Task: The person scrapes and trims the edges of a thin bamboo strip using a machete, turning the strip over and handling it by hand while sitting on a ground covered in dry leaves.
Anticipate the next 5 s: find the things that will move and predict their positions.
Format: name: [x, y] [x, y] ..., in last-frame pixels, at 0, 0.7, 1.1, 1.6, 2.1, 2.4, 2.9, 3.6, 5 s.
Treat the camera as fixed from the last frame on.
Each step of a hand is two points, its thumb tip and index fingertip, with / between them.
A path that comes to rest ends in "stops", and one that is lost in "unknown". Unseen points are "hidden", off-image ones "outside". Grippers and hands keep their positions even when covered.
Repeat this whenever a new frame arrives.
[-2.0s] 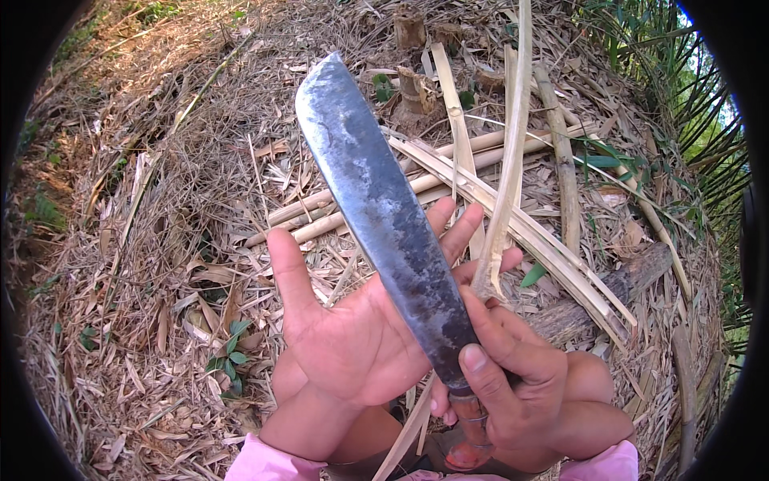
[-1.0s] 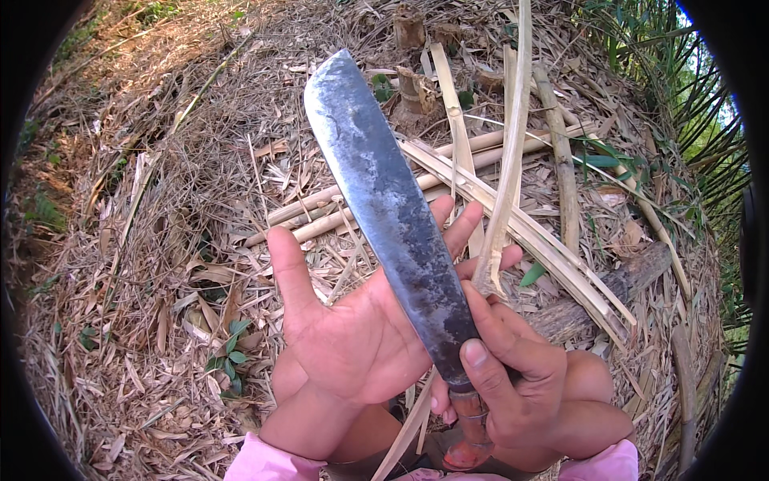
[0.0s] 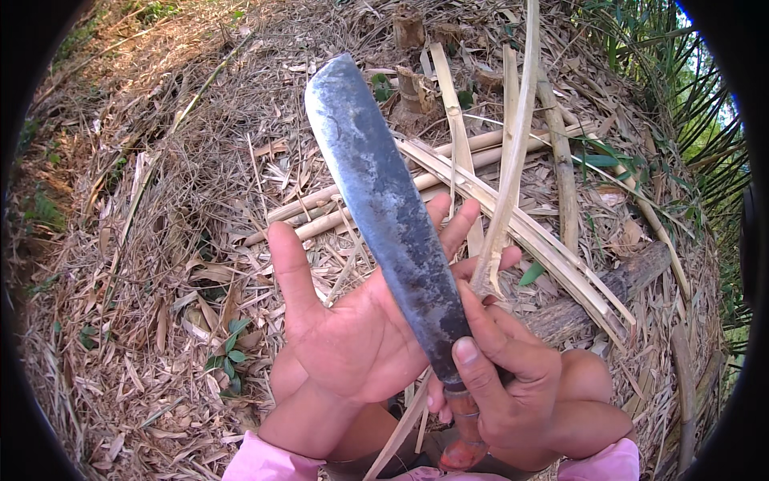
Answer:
machete with reddish handle: [407, 259] [412, 261] [412, 260] [409, 260] [401, 262] [370, 273] [438, 245] [423, 256] [433, 254]
left hand: [276, 229]/[455, 200] [287, 225]/[453, 195] [290, 226]/[455, 191] [291, 231]/[452, 189] [320, 224]/[460, 185] [300, 227]/[461, 205] [285, 222]/[469, 194] [287, 228]/[467, 207] [292, 220]/[459, 190]
right hand: [456, 347]/[449, 290] [453, 346]/[446, 290] [451, 349]/[446, 292] [448, 352]/[444, 295] [450, 353]/[445, 295] [449, 364]/[438, 304] [482, 349]/[478, 281] [469, 352]/[467, 289] [476, 352]/[474, 286]

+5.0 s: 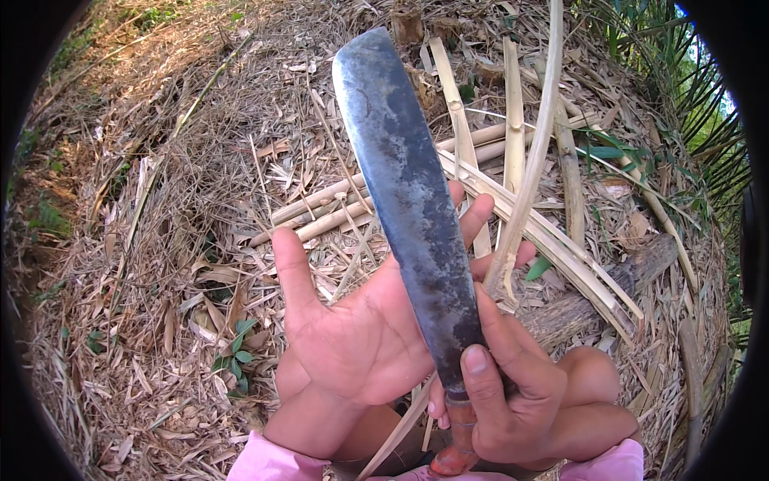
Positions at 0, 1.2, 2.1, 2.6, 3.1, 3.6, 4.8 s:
machete with reddish handle: [430, 253] [407, 252] [531, 189] [545, 156] [594, 148] [474, 196] [484, 155]
long thin bamboo strip: [503, 255] [494, 252] [459, 195] [510, 143] [486, 121] [474, 149] [429, 182]
left hand: [284, 223]/[456, 186] [280, 227]/[449, 190] [424, 233]/[453, 229] [491, 211]/[496, 209] [473, 140]/[482, 163] [446, 182]/[467, 207] [383, 232]/[408, 273]
right hand: [476, 352]/[473, 285] [455, 361]/[458, 294] [530, 254]/[546, 192] [539, 159]/[550, 143] [580, 169]/[602, 151] [492, 243]/[512, 183] [485, 201]/[523, 193]

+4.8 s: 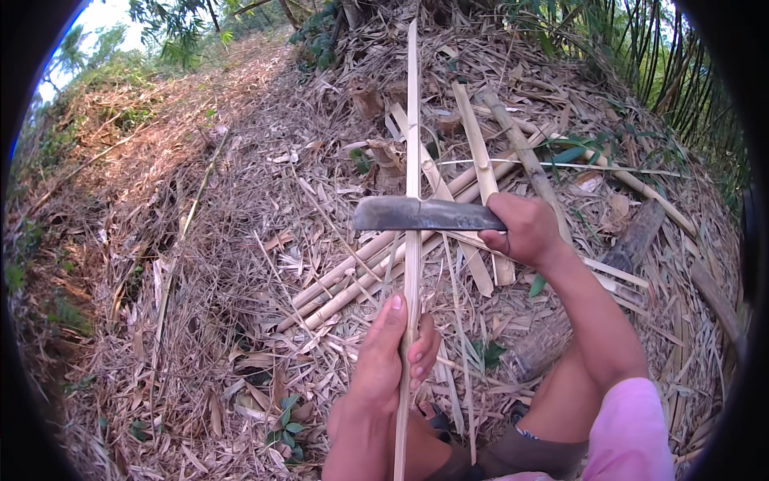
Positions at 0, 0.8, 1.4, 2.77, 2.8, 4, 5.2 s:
machete with reddish handle: [451, 216] [557, 153] [481, 229] [480, 208] [473, 207] [464, 181] [420, 270]
long thin bamboo strip: [412, 253] [421, 240] [436, 251] [234, 204] [243, 204] [414, 288] [417, 273]
left hand: [390, 294]/[414, 317] [408, 306]/[425, 322] [422, 274]/[442, 283] [188, 199]/[200, 201] [204, 202]/[216, 203] [396, 376]/[398, 392] [419, 318]/[433, 324]
right hand: [460, 251]/[489, 234] [558, 160]/[554, 188] [446, 261]/[456, 264] [462, 233]/[461, 221] [457, 240]/[459, 223] [473, 214]/[478, 180] [442, 284]/[454, 283]

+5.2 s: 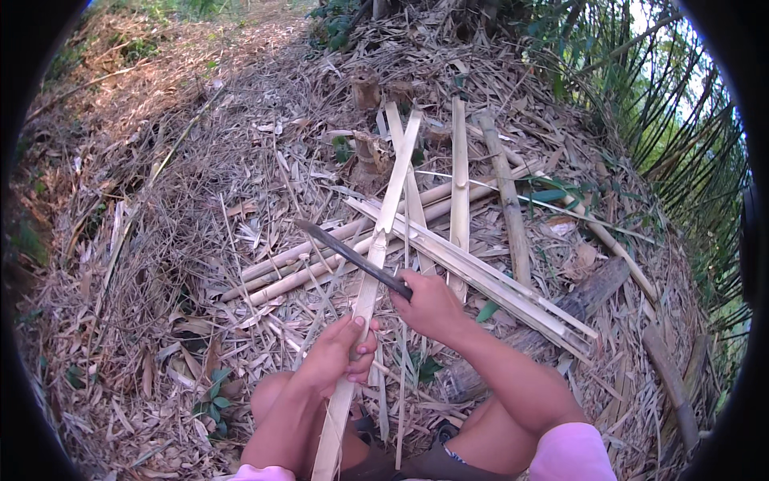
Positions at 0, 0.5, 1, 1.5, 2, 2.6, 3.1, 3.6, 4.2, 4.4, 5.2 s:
machete with reddish handle: [375, 272] [381, 243] [345, 212] [356, 204] [371, 234] [339, 232] [329, 216] [356, 218] [342, 203] [351, 197] [366, 207]
long thin bamboo strip: [371, 274] [349, 282] [308, 244] [305, 226] [331, 209] [315, 201] [326, 204] [305, 205] [292, 209] [308, 205] [300, 202]
left hand: [363, 319]/[377, 328] [306, 285]/[325, 288] [280, 327]/[223, 246] [204, 279]/[279, 254] [209, 263]/[288, 241] [199, 227]/[275, 208] [208, 259]/[282, 240] [181, 259]/[251, 237] [181, 257]/[240, 246] [192, 249]/[250, 243] [193, 263]/[252, 249]
right hand: [394, 290]/[406, 292] [357, 249]/[365, 260] [325, 205]/[331, 215] [339, 195]/[342, 210] [356, 231]/[352, 240] [350, 258]/[355, 250] [354, 231]/[361, 232] [360, 236]/[367, 237] [353, 223]/[360, 224] [360, 222]/[367, 222] [357, 226]/[365, 228]

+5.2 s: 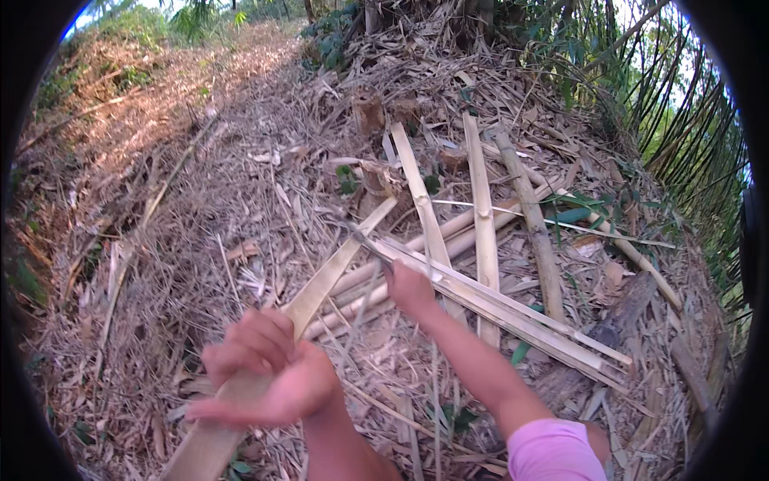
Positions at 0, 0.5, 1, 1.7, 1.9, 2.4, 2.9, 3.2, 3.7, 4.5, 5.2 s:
machete with reddish handle: [381, 257] [332, 277] [361, 247] [395, 257] [397, 249] [384, 265] [516, 199] [561, 148] [447, 200] [286, 432] [441, 436]
long thin bamboo strip: [305, 303] [276, 303] [276, 295] [275, 298] [265, 297] [235, 316] [391, 227] [461, 181] [327, 319] [291, 408] [475, 393]
left hand: [177, 413]/[251, 375] [162, 395]/[233, 368] [155, 362]/[221, 354] [154, 352]/[220, 359] [144, 358]/[206, 365] [81, 429]/[130, 443] [115, 414]/[137, 402] outside [313, 476]/[330, 466] outside/[305, 449] [455, 438]/[466, 453]
right hand: [373, 282]/[381, 282] [356, 291]/[367, 297] [367, 267]/[373, 289] [388, 259]/[396, 275] [394, 263]/[399, 281] [366, 267]/[353, 287] [445, 216]/[446, 219] [486, 202]/[470, 190] [362, 410]/[345, 327] outside/[390, 354] [468, 456]/[525, 410]

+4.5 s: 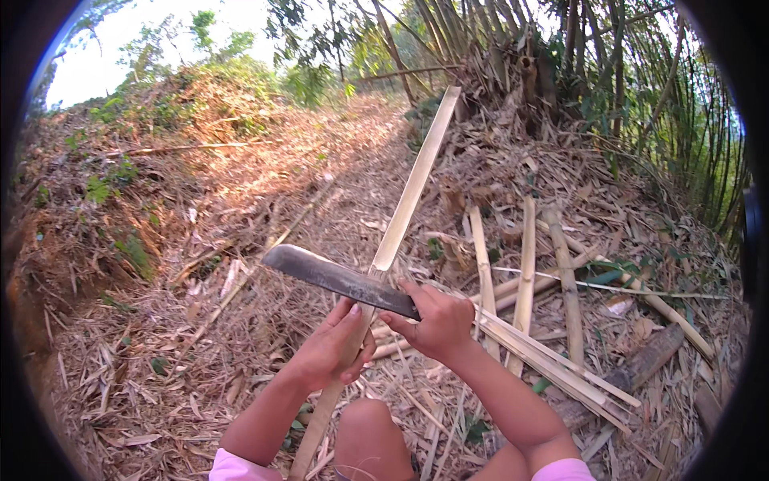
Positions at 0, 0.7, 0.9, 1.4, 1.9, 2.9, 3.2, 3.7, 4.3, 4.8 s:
machete with reddish handle: [370, 292] [432, 364] [432, 369] [491, 306] [445, 347] [471, 319] [531, 278] [485, 298] [444, 331] [459, 328]
long thin bamboo strip: [376, 277] [454, 344] [448, 346] [444, 338] [440, 337] [442, 345] [450, 347] [458, 336] [439, 341] [443, 342]
left hand: [356, 305]/[372, 304] [439, 369]/[445, 384] [436, 377]/[440, 391] [433, 361]/[442, 369] [429, 361]/[438, 367] [427, 375]/[435, 381] [430, 383]/[437, 389] [439, 359]/[449, 366] [427, 360]/[439, 373] [429, 368]/[437, 381]
right hand: [384, 315]/[406, 282] [443, 380]/[485, 367] [442, 384]/[482, 367] [494, 323]/[520, 330] [454, 356]/[489, 345] [484, 321]/[511, 322] [534, 289]/[542, 308] [463, 325]/[470, 333] [453, 351]/[488, 341] [474, 334]/[504, 329]

